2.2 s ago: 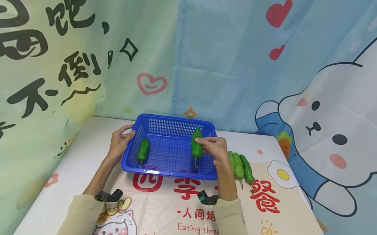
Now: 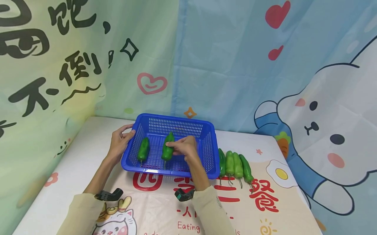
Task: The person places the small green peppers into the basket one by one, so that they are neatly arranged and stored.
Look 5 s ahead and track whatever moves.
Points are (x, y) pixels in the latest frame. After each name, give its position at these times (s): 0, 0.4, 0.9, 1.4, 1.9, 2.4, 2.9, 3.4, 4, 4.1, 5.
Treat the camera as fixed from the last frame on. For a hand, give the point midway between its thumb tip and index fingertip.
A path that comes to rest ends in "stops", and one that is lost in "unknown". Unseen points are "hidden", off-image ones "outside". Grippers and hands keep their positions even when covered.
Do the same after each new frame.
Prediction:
plump dark green pepper: (168, 148) (163, 147) (160, 147) (156, 149) (154, 151) stops
right hand: (175, 144) (171, 142) (170, 141) (165, 142) (163, 144) (162, 143) (162, 144) (163, 143) (164, 143) (164, 143) (178, 141)

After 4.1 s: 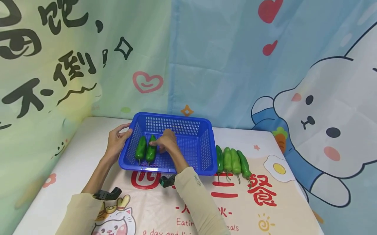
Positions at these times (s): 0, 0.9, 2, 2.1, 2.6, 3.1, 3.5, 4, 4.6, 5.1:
right hand: (162, 141) (175, 139) (210, 135) (213, 135) (229, 139) (240, 145) (248, 149) (251, 152) (252, 157) (249, 158)

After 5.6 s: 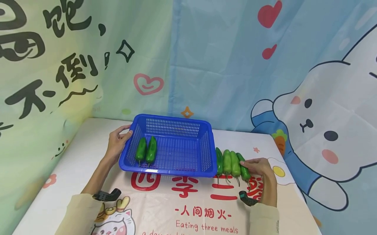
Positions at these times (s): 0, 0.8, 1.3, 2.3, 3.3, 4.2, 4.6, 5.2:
slender dark green pepper: (244, 168) (244, 167) (246, 165) (242, 159) (237, 150) (229, 146) (223, 144) (216, 142)
right hand: (247, 161) (248, 161) (251, 159) (245, 154) (242, 146) (233, 141) (227, 139) (220, 137)

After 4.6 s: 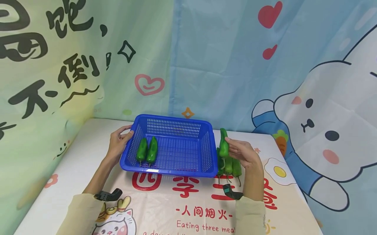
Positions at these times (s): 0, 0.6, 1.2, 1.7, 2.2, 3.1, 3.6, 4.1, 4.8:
slender dark green pepper: (224, 144) (217, 142) (213, 141) (210, 141) (207, 140) (193, 142) (186, 143) (180, 143) (171, 143)
right hand: (228, 139) (221, 137) (218, 136) (215, 135) (211, 135) (198, 136) (192, 139) (186, 138) (178, 137)

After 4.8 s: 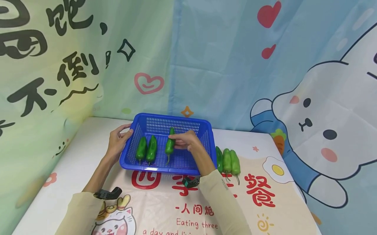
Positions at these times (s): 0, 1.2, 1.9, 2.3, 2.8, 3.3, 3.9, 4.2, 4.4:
slender dark green pepper: (170, 142) (163, 150) (160, 151) stops
right hand: (178, 136) (173, 141) (169, 142) (170, 141) (172, 139) (175, 141) (178, 145) (180, 146) (183, 144)

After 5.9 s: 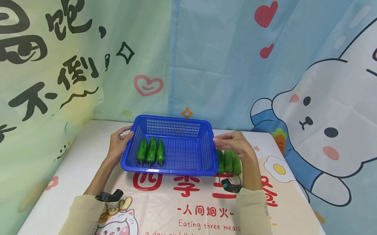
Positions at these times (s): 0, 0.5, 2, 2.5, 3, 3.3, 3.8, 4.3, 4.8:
right hand: (218, 138) (233, 142) (242, 158) (242, 159) (241, 159) (242, 158) (243, 158) (244, 156) (246, 156)

